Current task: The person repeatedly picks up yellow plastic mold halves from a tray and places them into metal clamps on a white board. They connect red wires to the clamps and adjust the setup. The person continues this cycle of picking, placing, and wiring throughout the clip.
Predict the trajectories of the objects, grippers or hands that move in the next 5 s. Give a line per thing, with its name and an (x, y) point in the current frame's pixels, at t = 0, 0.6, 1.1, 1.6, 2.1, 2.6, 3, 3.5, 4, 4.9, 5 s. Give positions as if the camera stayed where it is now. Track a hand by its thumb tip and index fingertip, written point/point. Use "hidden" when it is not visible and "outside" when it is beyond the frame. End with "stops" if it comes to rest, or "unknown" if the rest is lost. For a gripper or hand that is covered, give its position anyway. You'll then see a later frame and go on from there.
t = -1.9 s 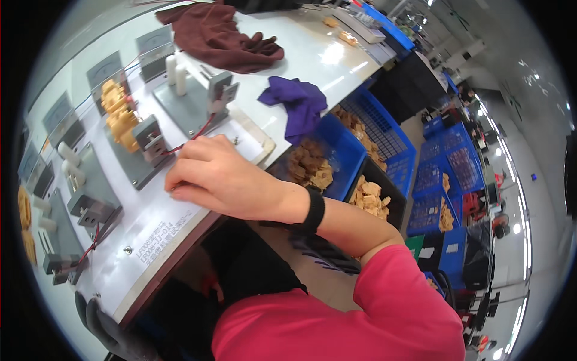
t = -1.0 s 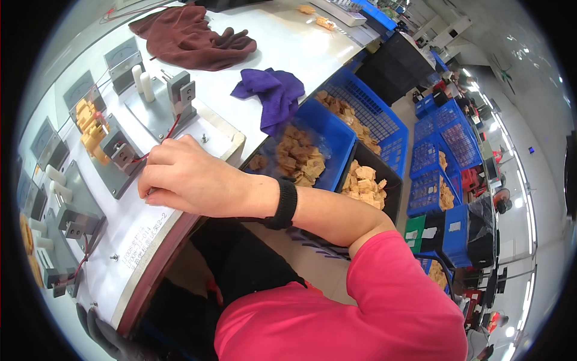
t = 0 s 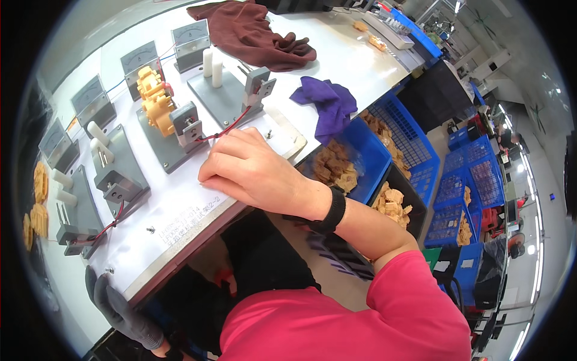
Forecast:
right hand: (209, 185)/(209, 178) (218, 182)/(217, 177) (217, 178)/(214, 173) (218, 177)/(216, 170) (217, 178)/(216, 171) (217, 175)/(218, 169) (215, 174)/(217, 168) (215, 174)/(217, 168) (216, 175)/(217, 170) (214, 153)/(219, 116) (206, 152)/(211, 110)

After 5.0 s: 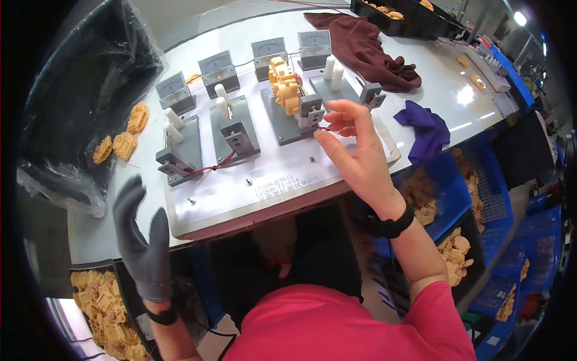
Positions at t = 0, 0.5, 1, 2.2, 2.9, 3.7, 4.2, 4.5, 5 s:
yellow plastic gearbox housing: (285, 87) (285, 87) (290, 91) (289, 87) (289, 87) (289, 87) (293, 96) (294, 96) (291, 91)
left hand: (162, 213)/(147, 185) (249, 97)/(281, 47) (266, 109)/(300, 69) (230, 87)/(261, 61) (238, 86)/(273, 57) (254, 94)/(295, 60) (264, 108)/(305, 73) (270, 110)/(307, 72) (255, 104)/(297, 65)
right hand: (322, 137)/(333, 106) (313, 136)/(325, 100) (309, 140)/(320, 102) (314, 156)/(319, 152) (315, 145)/(331, 114) (312, 151)/(324, 102) (309, 150)/(319, 102) (310, 150)/(320, 102) (320, 139)/(334, 108)

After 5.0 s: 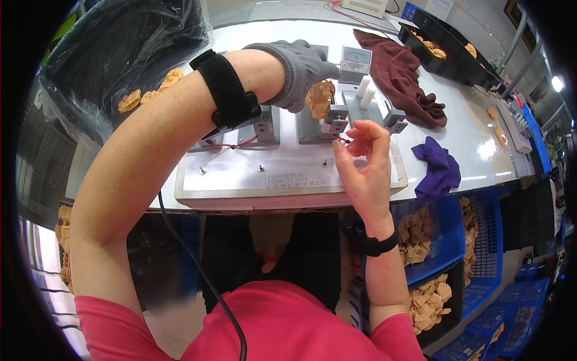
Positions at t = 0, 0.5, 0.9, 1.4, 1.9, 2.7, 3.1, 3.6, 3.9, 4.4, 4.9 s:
yellow plastic gearbox housing: (320, 97) (332, 119) (349, 151) (421, 296) hidden hidden hidden hidden hidden hidden hidden
yellow plastic gearbox housing: (171, 79) (171, 79) (171, 79) (171, 79) (171, 79) (171, 79) (184, 83) (184, 117) (151, 118) (136, 142) (155, 129)
left hand: (284, 100)/(331, 75) (307, 104)/(309, 103) (307, 159)/(352, 130) (258, 252)/(298, 199) unknown
right hand: (335, 148)/(356, 123) (321, 151)/(330, 130) (320, 179)/(375, 137) (416, 295)/(427, 290) (374, 223)/(378, 221) (337, 199)/(341, 197) (343, 194)/(345, 193) (323, 196)/(325, 184) (232, 180)/(239, 144) (214, 152)/(220, 122) (211, 154)/(214, 129)

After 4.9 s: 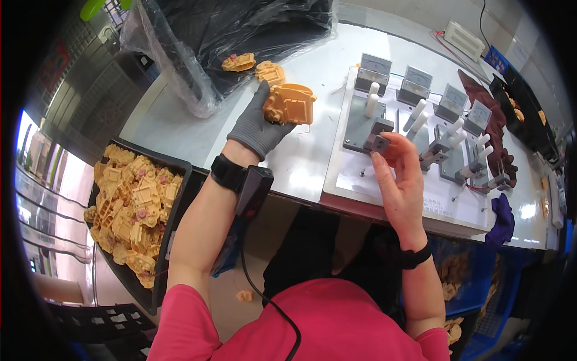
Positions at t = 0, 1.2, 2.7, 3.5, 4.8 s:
yellow plastic gearbox housing: (289, 105) (378, 100) stops
yellow plastic gearbox housing: (270, 73) (270, 73) (275, 92) (355, 60) (418, 91)
gray sliding clamp with red wire: (434, 154) (434, 154) (434, 154) (430, 154) (433, 167)
left hand: (263, 81)/(279, 87) (382, 105)/(398, 92) (287, 93)/(274, 78) (333, 26)/(341, 35) (394, 78)/(421, 77)
right hand: (375, 159)/(383, 136) (365, 167)/(375, 147) (433, 177)/(452, 158) (428, 167)/(436, 149) (421, 173)/(431, 160)

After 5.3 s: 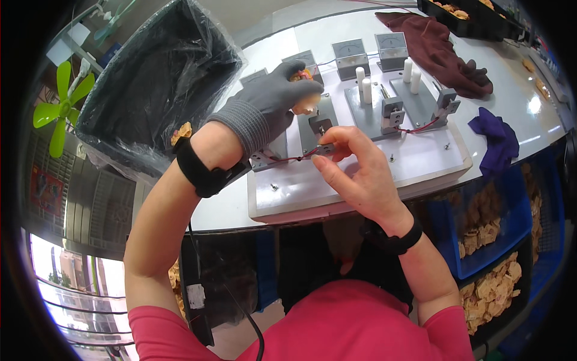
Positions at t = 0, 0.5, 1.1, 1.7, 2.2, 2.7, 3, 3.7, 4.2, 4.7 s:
yellow plastic gearbox housing: (305, 92) (306, 101) (306, 101) (306, 101) (306, 101) (306, 101) (306, 101) (317, 102) (310, 99) (310, 99)
yellow plastic gearbox housing: (182, 134) (182, 134) (190, 130) (156, 122) (166, 139) (172, 146) (182, 156) (203, 212) (212, 216) (219, 195)
gray sliding clamp with red wire: (325, 149) (326, 131) stops
left hand: (286, 110)/(320, 85) (204, 99)/(201, 71) (192, 141)/(181, 131) (152, 128)/(161, 122) (169, 155)/(183, 138) (186, 182)/(181, 162) (188, 188)/(173, 159) (192, 215)/(203, 197) (205, 224)/(211, 194) (204, 199)/(221, 171)
right hand: (319, 163)/(325, 140) (339, 155)/(351, 121) (358, 171)/(361, 139) (349, 155)/(354, 135) (342, 172)/(345, 167) (407, 127)/(414, 109) (401, 134)/(403, 119) (312, 116)/(318, 104) (317, 74)/(319, 51) (439, 112)/(434, 93)

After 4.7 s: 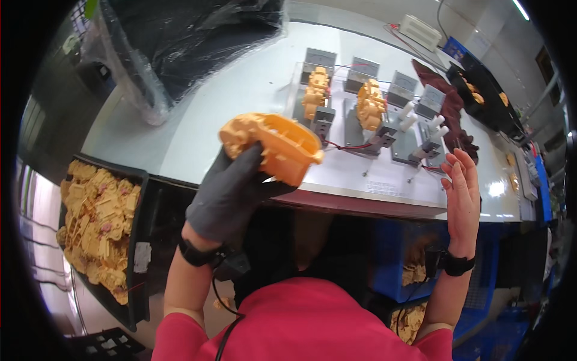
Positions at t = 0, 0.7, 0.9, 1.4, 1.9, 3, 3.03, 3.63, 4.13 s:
yellow plastic gearbox housing: (271, 147) (324, 91) (346, 60) (390, 62) (388, 65) (414, 121) stops
gray sliding clamp with red wire: (425, 151) (426, 154) (428, 154) (426, 154) (423, 164) (429, 151) stops
left hand: (251, 144)/(265, 123) (302, 130)/(314, 87) (323, 58)/(327, 62) (373, 78)/(385, 51) (371, 73)/(387, 56) (364, 129)/(410, 105) (344, 135)/(389, 106) (264, 165)/(263, 156) (269, 162)/(266, 159)
right hand: (458, 164)/(455, 150) (427, 161)/(430, 146) (424, 162)/(428, 146) (417, 165)/(424, 148) (415, 168)/(420, 159) (427, 164)/(433, 157) (427, 165)/(432, 159) (412, 185)/(416, 182) (415, 184)/(416, 181)

